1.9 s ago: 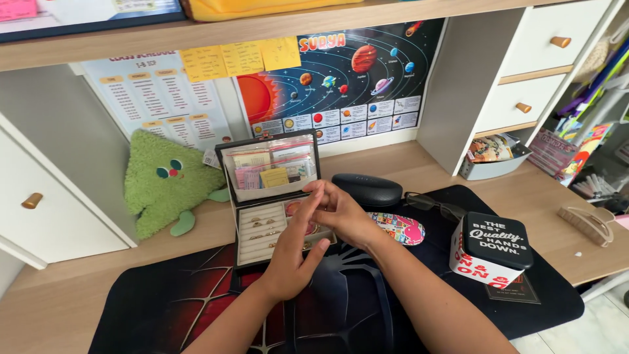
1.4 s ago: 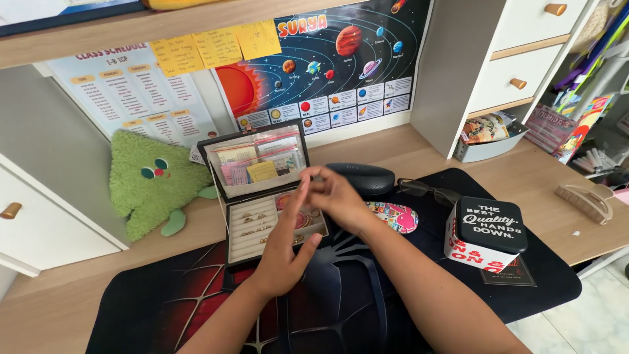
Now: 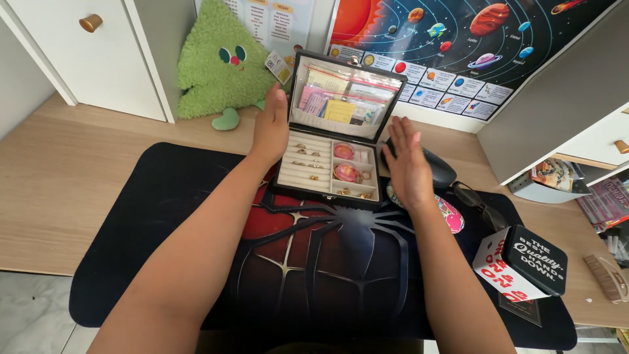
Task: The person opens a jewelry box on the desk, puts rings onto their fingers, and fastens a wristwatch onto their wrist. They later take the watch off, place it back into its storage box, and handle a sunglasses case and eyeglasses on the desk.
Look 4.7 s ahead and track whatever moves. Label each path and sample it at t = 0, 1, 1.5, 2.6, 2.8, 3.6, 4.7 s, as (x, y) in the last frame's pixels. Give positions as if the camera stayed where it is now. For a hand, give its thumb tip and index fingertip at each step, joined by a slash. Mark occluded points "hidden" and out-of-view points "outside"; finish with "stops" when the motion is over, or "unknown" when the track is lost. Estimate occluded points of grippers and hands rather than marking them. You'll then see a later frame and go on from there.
black jewelry box with hinged lid: (335, 136) (331, 171) (329, 167) (338, 138) (337, 135) (334, 129) (334, 129)
left hand: (281, 93)/(279, 82) (299, 115)/(275, 146) (320, 159)/(284, 165) (312, 120)/(292, 83) (318, 125)/(292, 83) (337, 110)/(350, 89) (296, 105)/(302, 97)
right hand: (420, 134)/(402, 118) (415, 148)/(400, 144) (376, 174)/(392, 163) (382, 113)/(406, 97) (368, 125)/(403, 104) (342, 152)/(333, 154) (345, 151)/(353, 148)

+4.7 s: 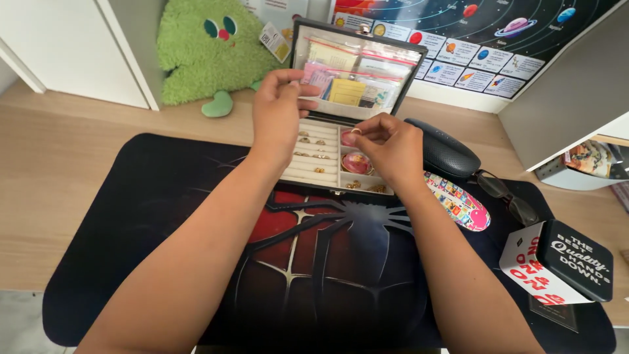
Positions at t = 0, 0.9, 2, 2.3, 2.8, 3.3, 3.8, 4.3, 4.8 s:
gold ring: hidden hidden (357, 125) (348, 119) (334, 107) (318, 96) (344, 112) (313, 141) hidden
left hand: (293, 84)/(301, 75) (284, 89)/(289, 81) (352, 118)/(353, 124) (350, 123)/(364, 132) (347, 125)/(359, 135) (321, 89)/(336, 106) (333, 105)/(353, 115) (268, 69)/(272, 60) (269, 77)/(270, 69)
right hand: (351, 137)/(359, 133) (309, 134)/(308, 127) (401, 109)/(358, 65) (411, 110)/(364, 60) (395, 126)/(345, 69) (360, 140)/(339, 77) (346, 122)/(349, 107) (317, 145)/(318, 138) (286, 147)/(284, 137)

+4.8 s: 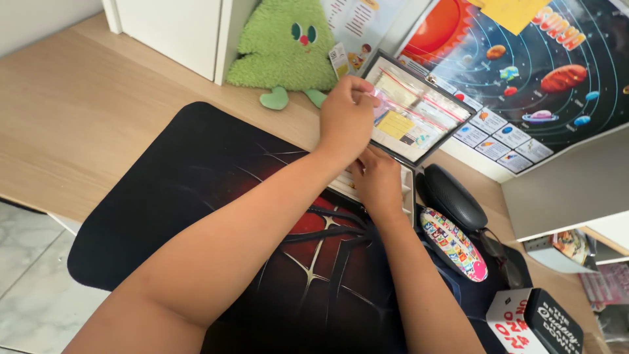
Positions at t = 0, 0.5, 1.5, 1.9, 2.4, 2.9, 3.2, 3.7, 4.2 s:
gold ring: hidden hidden hidden hidden hidden (389, 137) (406, 154) (426, 150) (430, 149)
left hand: (366, 97)/(367, 91) (367, 102)/(370, 96) (373, 154)/(372, 158) (375, 153)/(374, 156) (371, 152)/(375, 152) (384, 138)/(389, 134) (401, 155)/(405, 149) (419, 154)/(429, 137) (442, 157)/(455, 124)
right hand: (352, 161)/(354, 152) (356, 166)/(347, 158) (416, 162)/(415, 154) (417, 164)/(419, 150) (418, 162)/(432, 137) (413, 161)/(420, 144) (407, 160)/(413, 150) (425, 152)/(429, 143) (431, 155)/(434, 144)

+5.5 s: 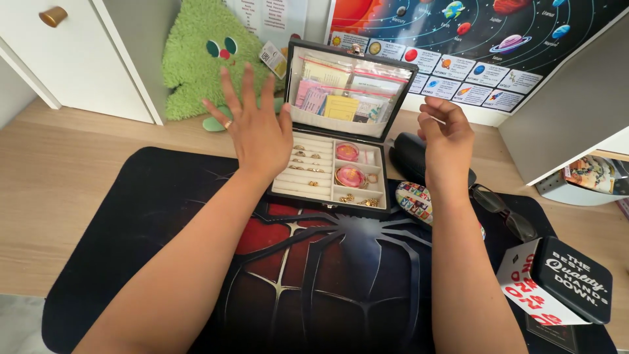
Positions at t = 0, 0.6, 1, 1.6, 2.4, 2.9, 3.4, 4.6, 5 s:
black jewelry box with hinged lid: (337, 133) (337, 133) (337, 133) (337, 133) (337, 133) (337, 133) (337, 133) (333, 155) (340, 144)
gold ring: (228, 124) (237, 126) (237, 125) (275, 127) hidden hidden hidden (247, 140) (254, 138)
thin gold ring: (372, 178) (372, 178) (367, 178) (388, 122) (350, 134) (349, 151) (347, 172) hidden hidden
left hand: (287, 108)/(270, 78) (306, 120)/(272, 76) (309, 121)/(276, 74) (353, 150)/(361, 97) (343, 137)/(340, 132) (322, 128)/(329, 115) (341, 178)/(357, 176) (309, 116)/(273, 103) (308, 112)/(279, 92)
right hand: (426, 116)/(428, 102) (378, 177)/(376, 174) (371, 181)/(375, 181) (391, 127)/(399, 116) (360, 141)/(369, 100) (286, 209)/(280, 153) (272, 230)/(257, 171) (402, 117)/(410, 112) (409, 119)/(428, 98)

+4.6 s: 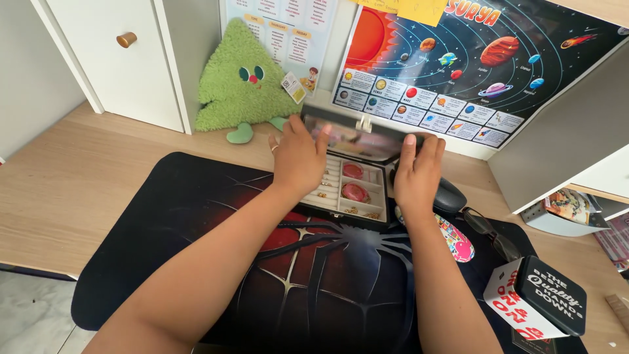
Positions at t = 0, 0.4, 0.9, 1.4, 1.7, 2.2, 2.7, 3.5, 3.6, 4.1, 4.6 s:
gold ring: (274, 148) (279, 146) hidden hidden hidden hidden hidden (345, 177) (348, 176) (374, 164) (338, 181)
thin gold ring: hidden hidden (429, 163) (398, 159) (381, 156) (354, 152) hidden hidden hidden (389, 200) hidden
left hand: (330, 130)/(299, 117) (329, 127)/(304, 109) (344, 135)/(323, 102) (371, 164)/(382, 174) (368, 166)/(376, 174) (347, 146)/(358, 155) (358, 157)/(372, 167) (335, 124)/(369, 125) (332, 122)/(368, 120) (319, 117)/(355, 112) (316, 119)/(323, 118)
right hand: (410, 137)/(417, 133) (416, 139)/(432, 123) (371, 149)/(403, 114) (367, 185)/(396, 125) (365, 183)/(387, 126) (375, 161)/(377, 140) (384, 162)/(385, 153) (352, 187)/(353, 182) (353, 176)/(349, 178) (379, 163)/(374, 158) (340, 182)/(342, 178)

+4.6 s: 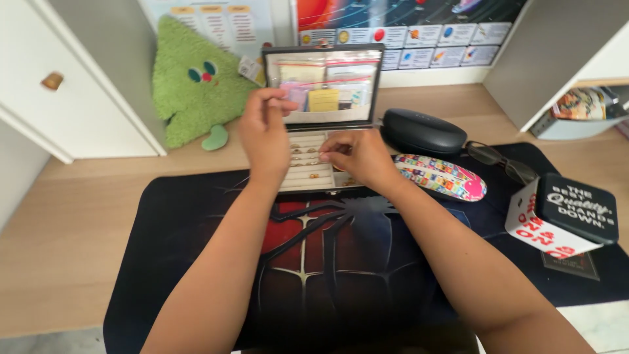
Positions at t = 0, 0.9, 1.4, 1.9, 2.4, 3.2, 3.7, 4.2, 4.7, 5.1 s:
left hand: (274, 98)/(282, 94) (264, 102)/(268, 94) (274, 105)/(282, 100) (279, 108)/(285, 105) (279, 116)/(284, 109) stops
right hand: (323, 156)/(323, 151) (306, 140)/(306, 134) (311, 141)/(310, 137) (329, 145)/(313, 144) (319, 139)/(317, 137) (317, 146)/(319, 145) (326, 144)/(322, 146) (319, 145)/(318, 144) (315, 146)/(314, 147) (333, 147)/(315, 147)

